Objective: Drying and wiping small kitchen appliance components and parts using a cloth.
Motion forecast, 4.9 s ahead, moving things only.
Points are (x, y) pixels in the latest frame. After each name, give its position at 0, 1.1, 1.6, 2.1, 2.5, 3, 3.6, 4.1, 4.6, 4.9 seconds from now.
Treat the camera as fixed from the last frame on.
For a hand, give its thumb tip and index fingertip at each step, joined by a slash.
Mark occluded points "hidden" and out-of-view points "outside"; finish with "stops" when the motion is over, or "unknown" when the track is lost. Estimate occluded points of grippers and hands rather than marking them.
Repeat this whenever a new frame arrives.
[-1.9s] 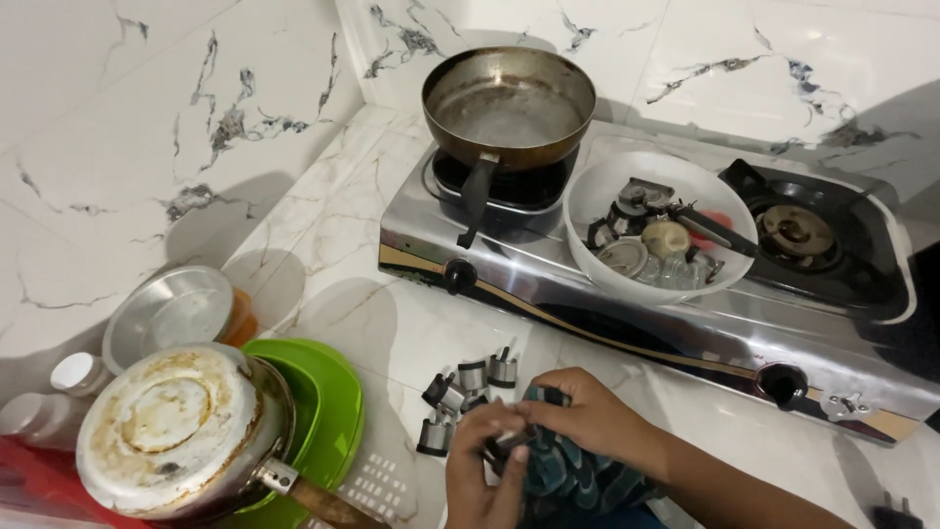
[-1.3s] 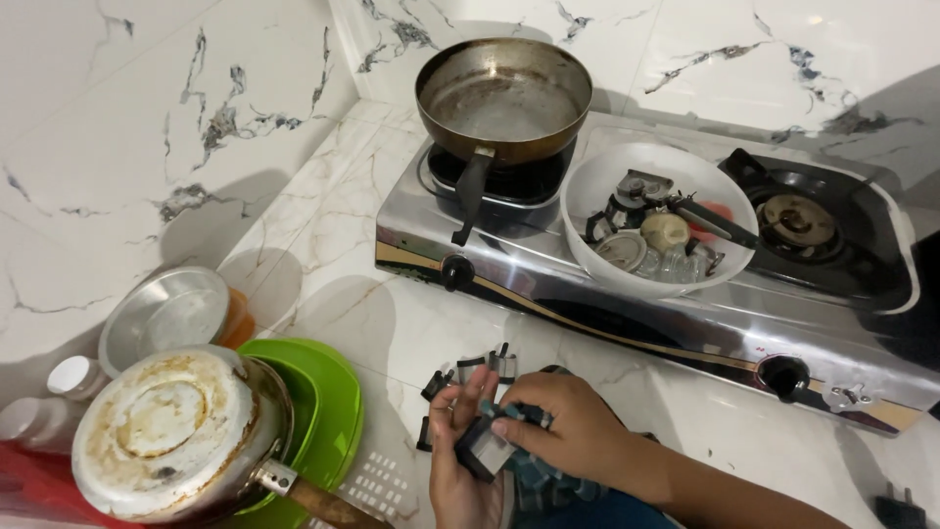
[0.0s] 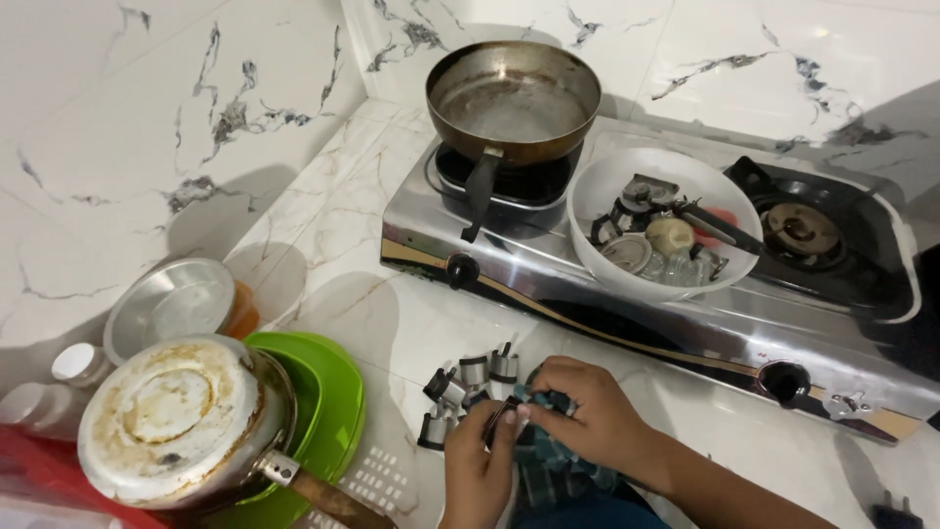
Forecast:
teal plaid cloth: (558, 456) (645, 411) stops
black and steel blade insert: (504, 422) (458, 430) (477, 415) (495, 467) (461, 464) (456, 440) (451, 458) (434, 455) (441, 449) (434, 475)
black and steel blade insert: (504, 366) (504, 366) (506, 394) (487, 441) (454, 450) (447, 436) hidden hidden hidden hidden
black and steel blade insert: (473, 370) (473, 370) (473, 370) (473, 370) (473, 370) (480, 399) (463, 425) (430, 451) hidden hidden
black and steel blade insert: (476, 401) (476, 401) (476, 401) (476, 401) (476, 401) hidden hidden (484, 411) (441, 436) (429, 471)
left hand: (513, 418)/(518, 420) (444, 427)/(464, 424) (437, 410)/(479, 393) (470, 445)/(504, 435) (420, 439)/(472, 435) (418, 426)/(462, 414) (409, 441)/(446, 428) (391, 447)/(427, 429) (416, 446)/(448, 424) (404, 451)/(427, 446)
right hand: (528, 414)/(535, 407) (507, 358)/(502, 328) (496, 393)/(498, 392) (487, 456)/(479, 443) (482, 376)/(448, 368) (494, 405)/(482, 385) (450, 438)/(468, 426) (494, 410)/(493, 410) (444, 449)/(444, 411) (455, 389)/(451, 357)

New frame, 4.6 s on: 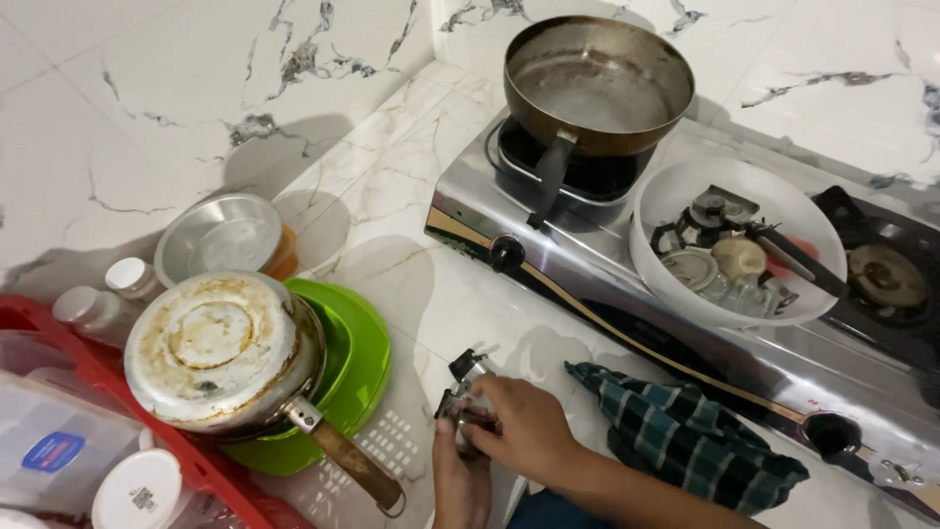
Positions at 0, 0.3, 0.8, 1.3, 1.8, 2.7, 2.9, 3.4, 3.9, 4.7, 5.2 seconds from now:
black and steel blade insert: (464, 429) (452, 453) (455, 440) (475, 458) (451, 481) (467, 480) (456, 480) (446, 471) (481, 455) hidden hidden
black and steel blade insert: (473, 417) (450, 448) (453, 436) hidden hidden hidden hidden hidden hidden hidden hidden
black and steel blade insert: (467, 367) (467, 367) (467, 367) (467, 367) (463, 366) (457, 468) (455, 471) (444, 466) hidden hidden hidden
black and steel blade insert: (448, 410) (448, 410) (448, 410) (448, 410) (448, 410) (448, 410) (444, 414) (478, 385) (478, 441) (519, 405) (555, 397)
left hand: (440, 421)/(474, 405) (426, 424)/(449, 423) (411, 414)/(458, 412) (437, 414)/(483, 409) (410, 444)/(454, 440) (421, 439)/(468, 435) (408, 442)/(465, 440) (405, 441)/(447, 432) (440, 415)/(486, 413) (496, 389)/(501, 373) (521, 368)/(535, 362)
right hand: (472, 430)/(477, 393) (486, 372)/(486, 341) (490, 394)/(480, 396) (470, 453)/(446, 420) (472, 372)/(464, 339) (462, 463)/(439, 452) (443, 431)/(443, 413) (480, 378)/(484, 373) (484, 439)/(482, 424) (535, 420)/(520, 404) (563, 419)/(548, 381)

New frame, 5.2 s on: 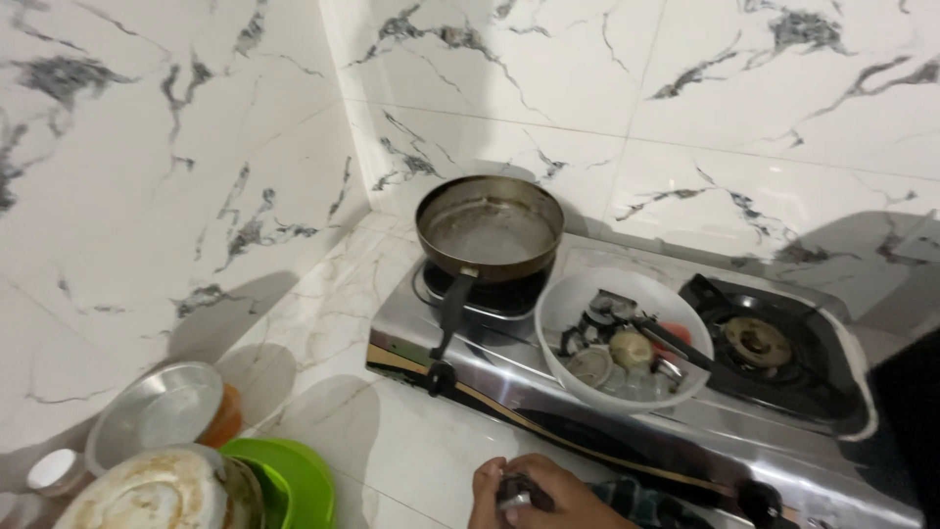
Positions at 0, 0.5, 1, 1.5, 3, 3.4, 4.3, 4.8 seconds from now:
teal plaid cloth: (634, 503) (634, 503) (634, 503) (589, 507) hidden (756, 448) (890, 392) (837, 414)
black-handled metal knife sharpener: (646, 325) (646, 325) (646, 325) (646, 325) (619, 340) (588, 294) (765, 410) (690, 441)
black and steel blade insert: (517, 494) (492, 469) (449, 453) (433, 427) (442, 445) stops
left hand: (489, 469)/(504, 461) (471, 454)/(486, 446) (446, 459)/(451, 424) (434, 437)/(428, 421) (637, 372)/(642, 361) (566, 295)/(571, 288) (695, 487)/(704, 415) (671, 473)/(673, 502)
right hand: (512, 511)/(500, 476) (490, 471)/(505, 461) (610, 488)/(590, 463) (599, 521)/(596, 486) unknown

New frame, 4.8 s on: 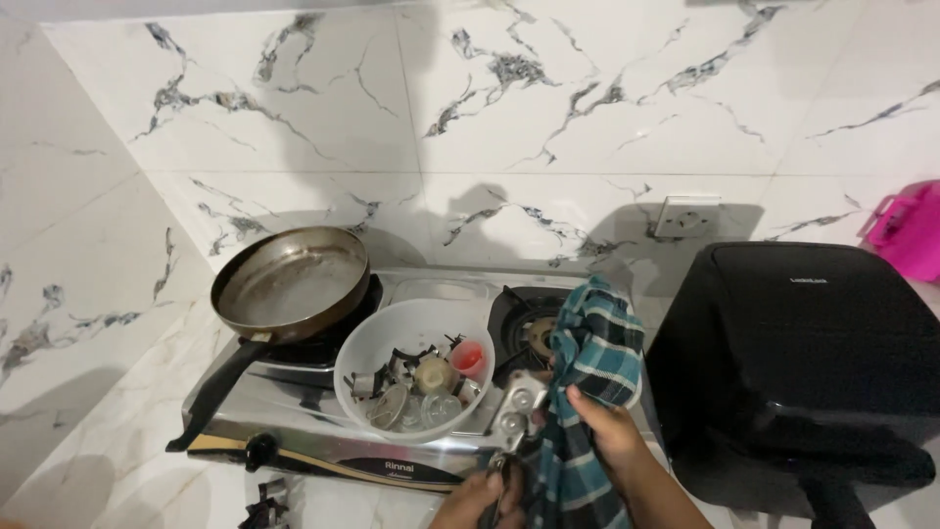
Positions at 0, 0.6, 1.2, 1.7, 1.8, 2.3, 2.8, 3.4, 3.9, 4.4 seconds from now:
teal plaid cloth: (587, 397) (529, 393) (595, 394) (575, 393) (565, 393) (582, 398) (578, 397) (558, 409) (500, 438) (481, 461)
black-handled metal knife sharpener: (505, 441) (491, 438) (532, 436) (512, 436) (510, 433) (526, 437) (524, 434) (503, 409) (503, 372) (471, 379)
left hand: (497, 474)/(503, 501) (494, 452)/(506, 462) (521, 470)/(506, 443) (507, 470)/(490, 442) (508, 471)/(494, 445) (520, 465)/(521, 451) (517, 465)/(519, 448) (498, 441)/(501, 418) (455, 413)/(503, 464) (447, 412)/(479, 407)
right hand: (566, 390)/(535, 375) (534, 403)/(538, 350) (617, 367)/(595, 366) (572, 417)/(579, 388) (540, 433)/(554, 383) (564, 430)/(559, 399) (557, 430)/(550, 400) (531, 456)/(533, 431) (516, 451)/(513, 417) (514, 480)/(495, 443)

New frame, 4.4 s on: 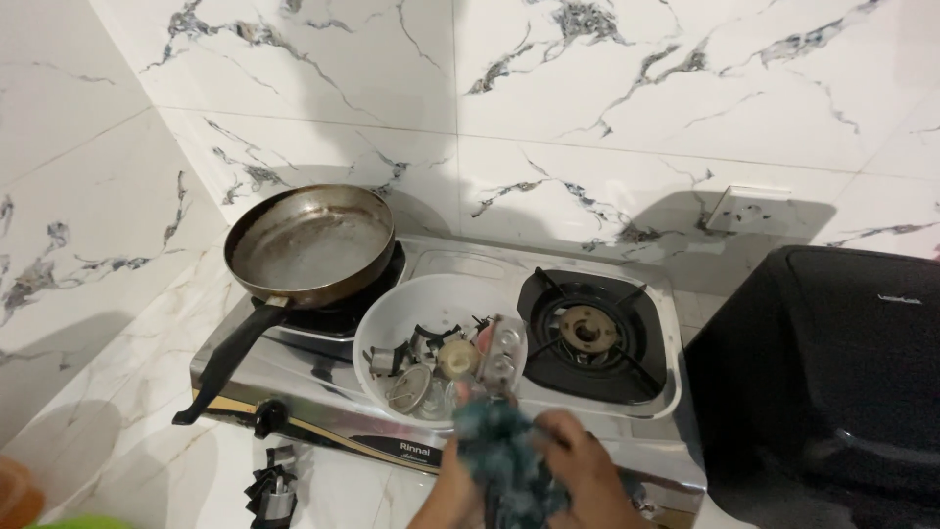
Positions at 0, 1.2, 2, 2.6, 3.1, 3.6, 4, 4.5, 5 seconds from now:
teal plaid cloth: (507, 458) (507, 476) (587, 415) (579, 422) (665, 442) (699, 426) (688, 426) (647, 420) (664, 414)
black-handled metal knife sharpener: (499, 370) (433, 373) (472, 408) (519, 439) (364, 460) (336, 499) (321, 492) hidden hidden
round clear lid: (408, 386) (408, 386) (408, 386) (408, 386) (408, 386) (408, 386) (408, 386) (408, 386) (427, 370)
left hand: (473, 404)/(506, 400) (433, 388)/(457, 374) (464, 411)/(482, 431) (508, 439)/(515, 468) (357, 480)/(382, 488) (334, 523)/outside (328, 510)/(318, 513) (356, 479)/(345, 473) (433, 389)/(415, 376)
right hand: (541, 483)/(522, 441) (562, 507)/(518, 450) (594, 402)/(594, 417) (581, 422)/(570, 406) (689, 460)/(677, 442) (736, 427)/(737, 414) (722, 462)/(711, 438) (662, 426)/(667, 401) (671, 429)/(679, 398)

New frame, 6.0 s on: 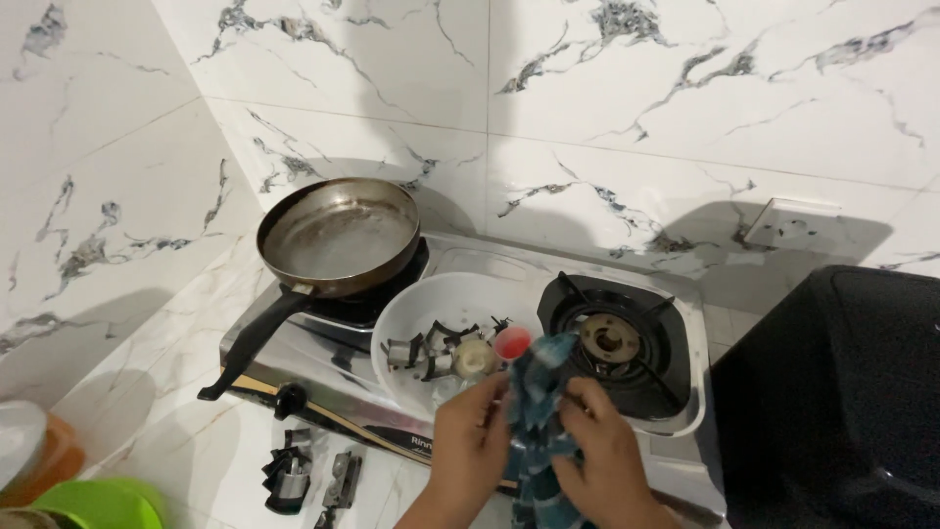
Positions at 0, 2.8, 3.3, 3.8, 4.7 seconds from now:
teal plaid cloth: (540, 426) (513, 424) (492, 438) (486, 467) (516, 448)
right hand: (566, 454)/(556, 403) (556, 447)/(535, 394) (542, 472)/(505, 425) (528, 486)/(505, 436) (555, 484)/(533, 427)

